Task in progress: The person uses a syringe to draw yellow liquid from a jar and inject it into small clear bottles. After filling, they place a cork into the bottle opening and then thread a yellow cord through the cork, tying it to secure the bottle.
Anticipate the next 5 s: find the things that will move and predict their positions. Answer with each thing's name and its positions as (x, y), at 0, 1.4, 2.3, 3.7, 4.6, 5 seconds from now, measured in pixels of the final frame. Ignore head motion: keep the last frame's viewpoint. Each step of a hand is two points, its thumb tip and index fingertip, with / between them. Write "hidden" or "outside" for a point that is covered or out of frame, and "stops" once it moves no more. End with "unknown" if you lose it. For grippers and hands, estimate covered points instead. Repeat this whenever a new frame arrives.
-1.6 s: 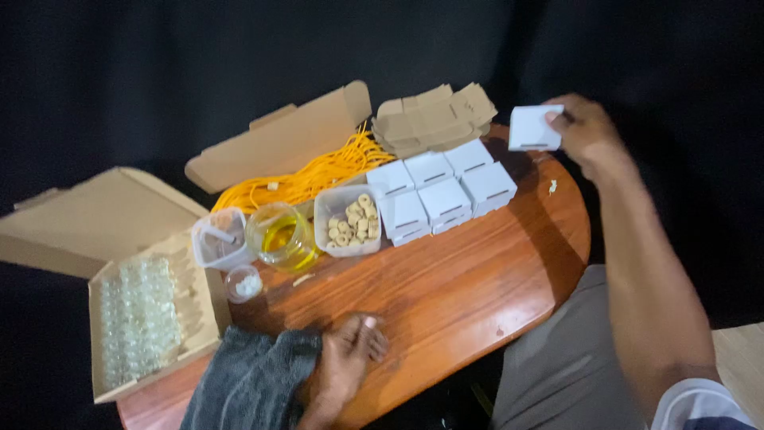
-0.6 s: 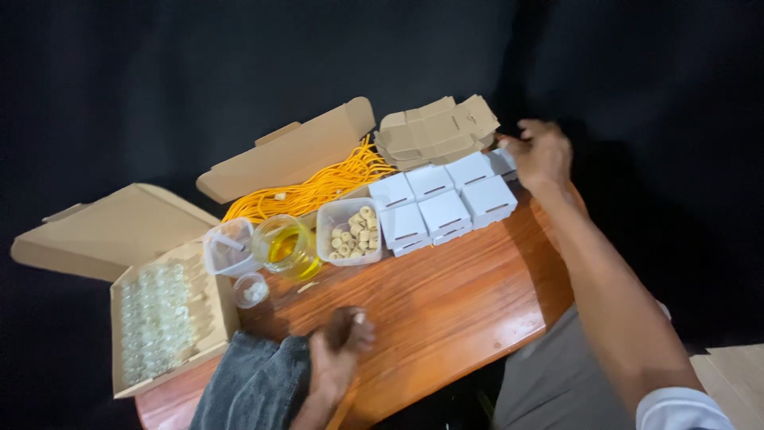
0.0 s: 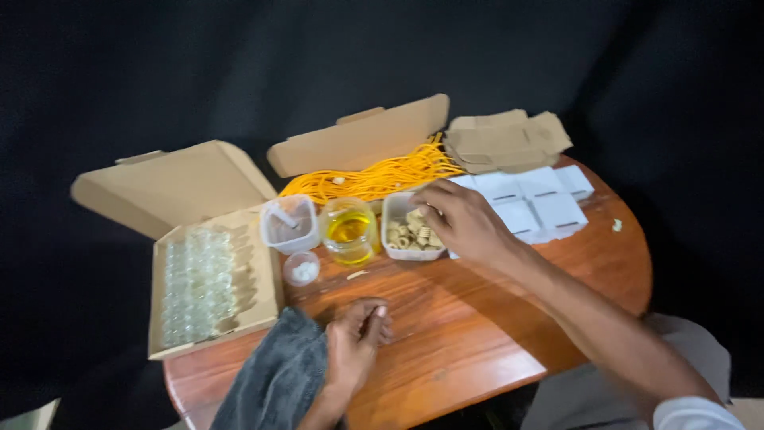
left hand: (382, 311)/(387, 306) (196, 270)/(214, 269) (208, 232)/(208, 228) (383, 305)/(381, 284) stops
right hand: (425, 207)/(411, 201) (313, 329)/(313, 326) (315, 326)/(305, 326) (389, 176)/(375, 172) (373, 178)/(371, 171) (363, 136)/(361, 137)

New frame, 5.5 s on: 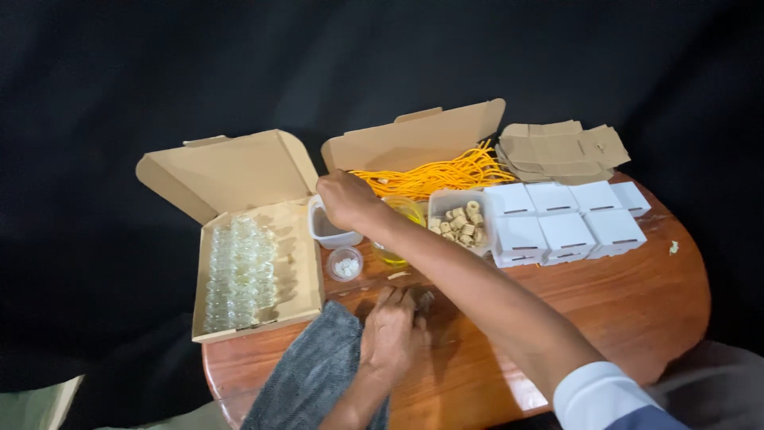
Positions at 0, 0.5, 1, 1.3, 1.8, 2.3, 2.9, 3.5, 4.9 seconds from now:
small clear glass bottle: (424, 300) (416, 292) (408, 285) stops
plastic syringe: (348, 210) (371, 210) (399, 209) (399, 221) hidden hidden hidden hidden (414, 189)
left hand: (417, 322)/(415, 306) (402, 330)/(416, 296) (406, 289)/(402, 275) (382, 249)/(374, 250) (377, 230)/(386, 207) (379, 226)/(371, 213) (381, 224)/(372, 215) (379, 237)/(373, 217) (394, 228)/(376, 202)
right hand: (339, 196)/(328, 201) (320, 201)/(310, 195) (405, 209)/(396, 193) (400, 220)/(393, 206) (402, 210)/(408, 221) (405, 209)/(406, 220) (410, 208)/(409, 218) (410, 205)/(407, 213) (408, 209)/(404, 162)

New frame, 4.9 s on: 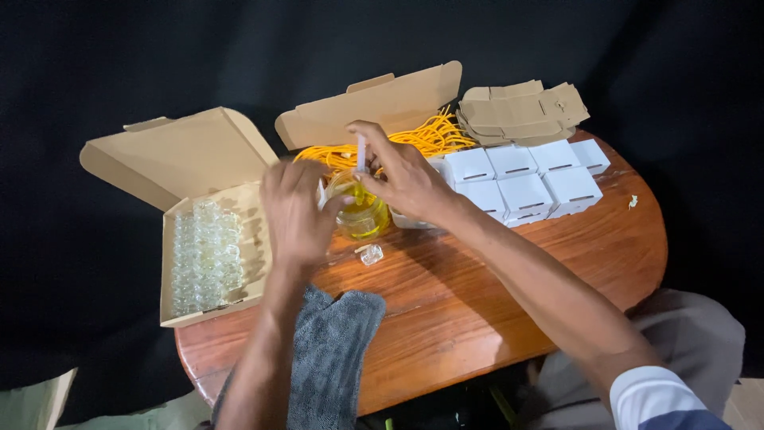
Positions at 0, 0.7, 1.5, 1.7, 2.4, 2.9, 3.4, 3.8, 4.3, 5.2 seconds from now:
small clear glass bottle: (371, 254) (373, 255) (432, 275) (432, 282) (438, 289) stops
plastic syringe: (361, 158) (394, 152) (473, 236) (473, 240) (464, 246) stops
left hand: (350, 199)/(329, 174) (372, 263)/(365, 253) (428, 282)/(433, 266) (436, 292)/(434, 268) (449, 295)/(441, 280) stops
right hand: (359, 179)/(348, 130) (391, 167)/(405, 104) (473, 237)/(503, 185) (473, 240)/(505, 188) (464, 254)/(491, 202) (462, 256)/(484, 206) (464, 256)/(488, 207) (460, 258)/(481, 207) (464, 257)/(488, 206) (462, 258)/(482, 211)

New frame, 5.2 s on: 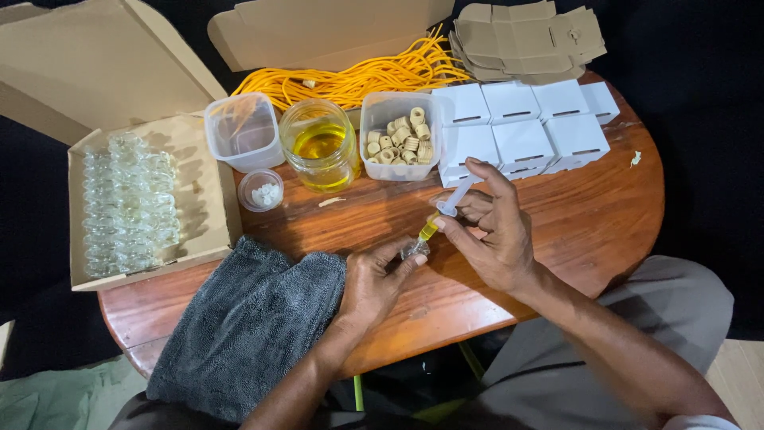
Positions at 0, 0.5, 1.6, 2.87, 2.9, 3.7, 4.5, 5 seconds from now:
right hand: (445, 221)/(473, 164) (446, 221)/(481, 163) (444, 223)/(476, 164) (444, 227)/(474, 172) (445, 227)/(475, 171) (442, 220)/(467, 162) (439, 221)/(462, 164) (439, 220)/(457, 166)

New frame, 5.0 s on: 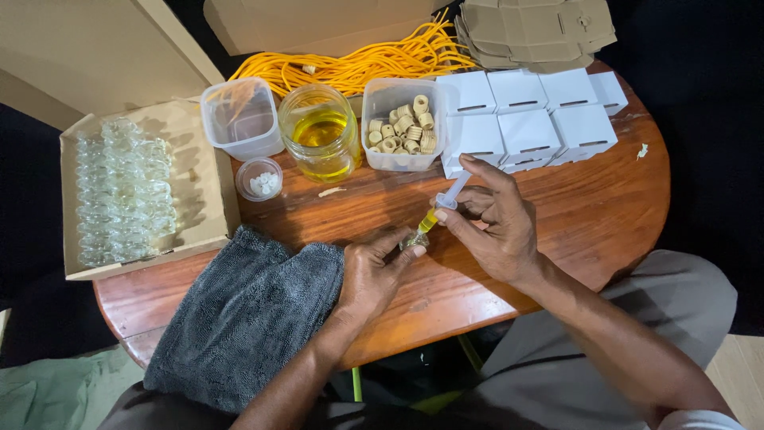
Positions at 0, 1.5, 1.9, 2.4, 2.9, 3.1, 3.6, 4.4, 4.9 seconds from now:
right hand: (443, 212)/(463, 156) (442, 212)/(460, 160) (442, 212)/(459, 164) (443, 210)/(461, 161) (443, 210)/(457, 164) (443, 210)/(456, 163) (445, 211)/(457, 165) (446, 212)/(457, 170) (441, 211)/(450, 170)

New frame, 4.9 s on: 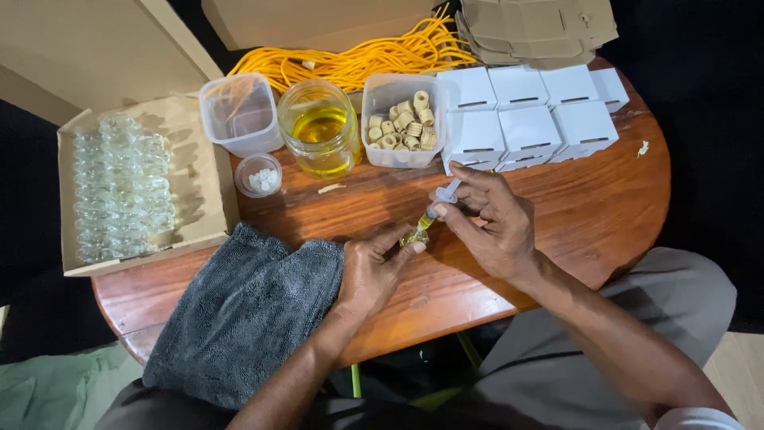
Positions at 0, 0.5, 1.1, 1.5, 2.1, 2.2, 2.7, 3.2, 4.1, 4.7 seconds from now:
small clear glass bottle: (413, 239) (413, 238) (414, 239) (414, 238) (413, 238) (413, 238) (414, 238) (413, 237) (398, 227) (398, 238)
plastic syringe: (439, 203) (439, 203) (438, 205) (438, 204) (438, 205) (438, 205) (435, 207) (436, 208) (458, 199) (322, 88)
left hand: (423, 243)/(416, 224) (425, 243)/(417, 226) (425, 242)/(417, 222) (422, 240)/(414, 222) (422, 242)/(417, 225) (423, 242)/(416, 223) (422, 241)/(416, 224) (423, 243)/(417, 224) (402, 238)/(395, 213) (328, 120)/(321, 102)
right hand: (441, 208)/(450, 167) (442, 209)/(451, 170) (442, 206)/(447, 173) (444, 205)/(451, 171) (440, 207)/(447, 174) (440, 206)/(446, 173) (442, 206)/(445, 177) (439, 203)/(439, 182) (466, 194)/(467, 170) (316, 96)/(308, 78)

